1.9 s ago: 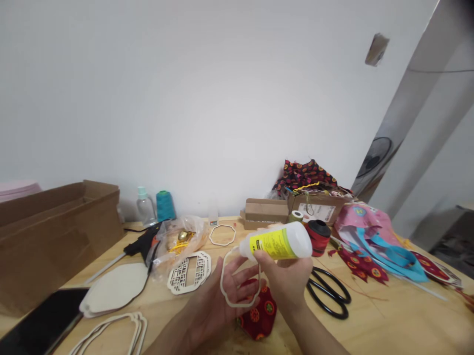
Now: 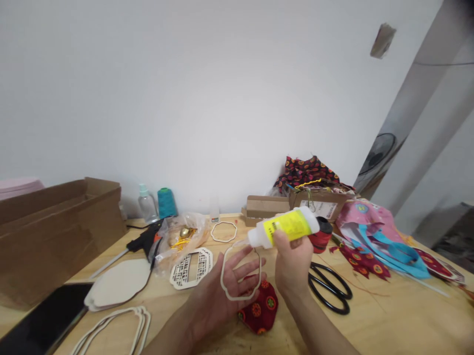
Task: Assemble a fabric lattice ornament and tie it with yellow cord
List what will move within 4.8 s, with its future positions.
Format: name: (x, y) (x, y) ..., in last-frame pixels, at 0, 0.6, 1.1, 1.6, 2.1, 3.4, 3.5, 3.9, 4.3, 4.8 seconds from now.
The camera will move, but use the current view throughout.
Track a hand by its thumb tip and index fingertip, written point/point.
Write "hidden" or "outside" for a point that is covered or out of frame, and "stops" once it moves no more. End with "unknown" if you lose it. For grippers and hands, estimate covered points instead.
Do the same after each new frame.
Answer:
white glue bottle with yellow label: (284, 228) (285, 218) (284, 230) (284, 228) (284, 228) (283, 230) (285, 230) (282, 230) (280, 231) (279, 235)
thin scalloped wooden frame: (241, 271) (226, 258) (228, 258) (231, 260) (233, 262) (233, 261) (233, 261) (233, 261) (233, 260) (236, 263)
left hand: (224, 249)/(252, 248) (207, 243)/(235, 232) (211, 245)/(235, 232) (213, 247)/(237, 234) (216, 248)/(239, 235) (215, 247)/(238, 234) (216, 246)/(238, 234) (215, 247)/(238, 234) (215, 246)/(238, 233) (220, 248)/(241, 235)
right hand: (271, 227)/(276, 221) (281, 215)/(280, 210) (263, 234)/(276, 213) (263, 234)/(273, 215) (262, 233)/(271, 214) (261, 233)/(272, 216) (262, 233)/(272, 216) (259, 233)/(269, 217) (260, 233)/(267, 220) (254, 239)/(268, 217)

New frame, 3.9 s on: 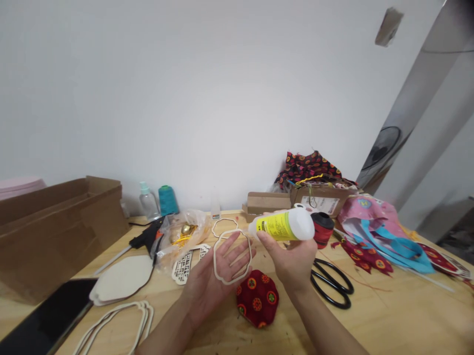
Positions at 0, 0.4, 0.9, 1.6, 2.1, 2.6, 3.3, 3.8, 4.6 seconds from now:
white glue bottle with yellow label: (281, 226) (279, 227) (278, 230) (274, 232) (275, 232) (272, 234) (265, 243) (265, 243) (282, 225)
left hand: (215, 243)/(238, 230) (215, 242)/(238, 229) (220, 244)/(241, 232) (223, 243)/(244, 236) (224, 243)/(246, 237) (224, 242)/(247, 236) (220, 242)/(247, 238) (222, 242)/(247, 242) (225, 241)/(254, 244)
right hand: (258, 229)/(268, 212) (258, 229)/(267, 215) (253, 235)/(268, 213) (252, 236)/(266, 211) (251, 240)/(262, 217) (249, 242)/(261, 221) (239, 254)/(252, 241) (244, 252)/(250, 235) (260, 230)/(269, 214)

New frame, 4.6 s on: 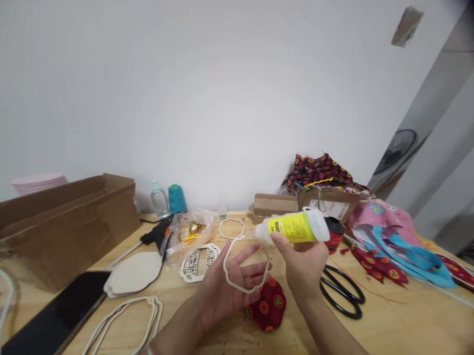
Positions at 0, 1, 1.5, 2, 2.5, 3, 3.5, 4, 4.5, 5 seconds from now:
white glue bottle with yellow label: (292, 228) (287, 231) (288, 230) (287, 231) (289, 229) (284, 233) (288, 230) (284, 233) (279, 239) (281, 238)
right hand: (270, 232)/(278, 216) (264, 235)/(274, 223) (267, 234)/(278, 219) (264, 234)/(274, 224) (268, 232)/(279, 216) (263, 236)/(273, 224) (266, 233)/(274, 220) (262, 238)/(272, 228) (256, 242)/(271, 224) (256, 245)/(271, 234)

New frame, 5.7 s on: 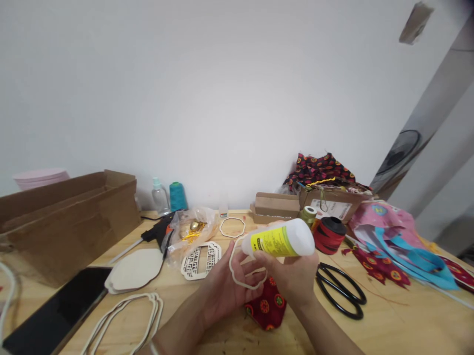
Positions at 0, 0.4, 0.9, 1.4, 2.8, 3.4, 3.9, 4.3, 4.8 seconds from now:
white glue bottle with yellow label: (278, 241) (281, 238) (273, 245) (268, 249) (264, 250) (270, 248) (269, 257) (269, 252) (274, 244)
thin scalloped wooden frame: (249, 261) (249, 264) (248, 263) (246, 261) (241, 254) (230, 241) (221, 235) (217, 234) (214, 234)
left hand: (236, 241)/(260, 245) (236, 242)/(263, 246) (236, 241)/(264, 249) (236, 241)/(261, 246) (231, 238)/(254, 239) (215, 229)/(234, 223) (200, 225)/(217, 214) (197, 226)/(215, 213) (194, 227)/(213, 211)
right hand: (253, 251)/(264, 243) (256, 245)/(270, 234) (249, 258)/(259, 247) (245, 268)/(251, 245) (243, 268)/(252, 254) (248, 262)/(258, 242) (242, 264)/(260, 245) (244, 258)/(255, 247) (249, 251)/(262, 241)

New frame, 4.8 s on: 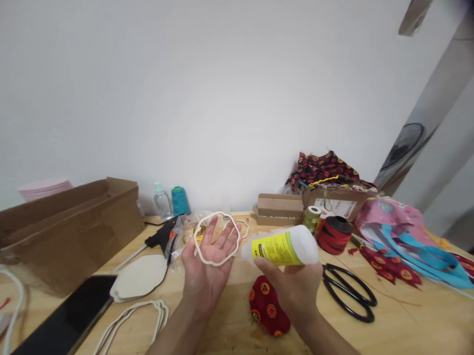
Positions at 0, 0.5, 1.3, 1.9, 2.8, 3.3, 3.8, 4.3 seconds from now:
white glue bottle with yellow label: (279, 248) (271, 257) (272, 254) (275, 248) (282, 243) (282, 244) (281, 244) (282, 240)
right hand: (253, 255)/(266, 245) (246, 267)/(255, 251) (247, 264)/(255, 248) (251, 257)/(262, 245) (259, 249)/(271, 236) (256, 253)/(267, 238) (258, 256)/(268, 240) (259, 248)/(270, 233)

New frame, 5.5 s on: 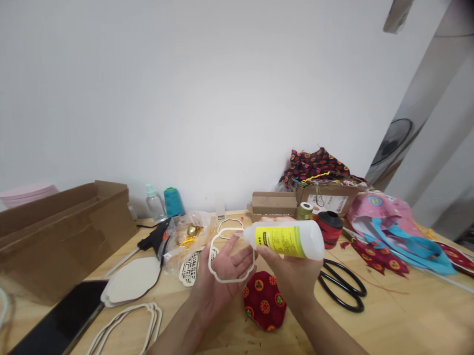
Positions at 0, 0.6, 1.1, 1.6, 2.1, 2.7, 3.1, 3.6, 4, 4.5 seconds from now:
white glue bottle with yellow label: (283, 240) (271, 244) (278, 240) (278, 235) (270, 243) (284, 225) (284, 228) (284, 228) (284, 227) (281, 230)
thin scalloped wooden frame: (232, 255) (241, 261) (242, 261) (241, 261) (242, 263) stops
left hand: (215, 238)/(239, 230) (227, 244)/(248, 233) (226, 242)/(250, 234) (229, 242)/(253, 236) stops
right hand: (259, 241)/(275, 216) (244, 254)/(258, 229) (250, 245)/(264, 224) (254, 239)/(266, 219) (244, 251)/(255, 232) (263, 230)/(273, 214) (262, 233)/(271, 217) (261, 234)/(271, 221) (260, 233)/(273, 221) (258, 235)/(269, 228)

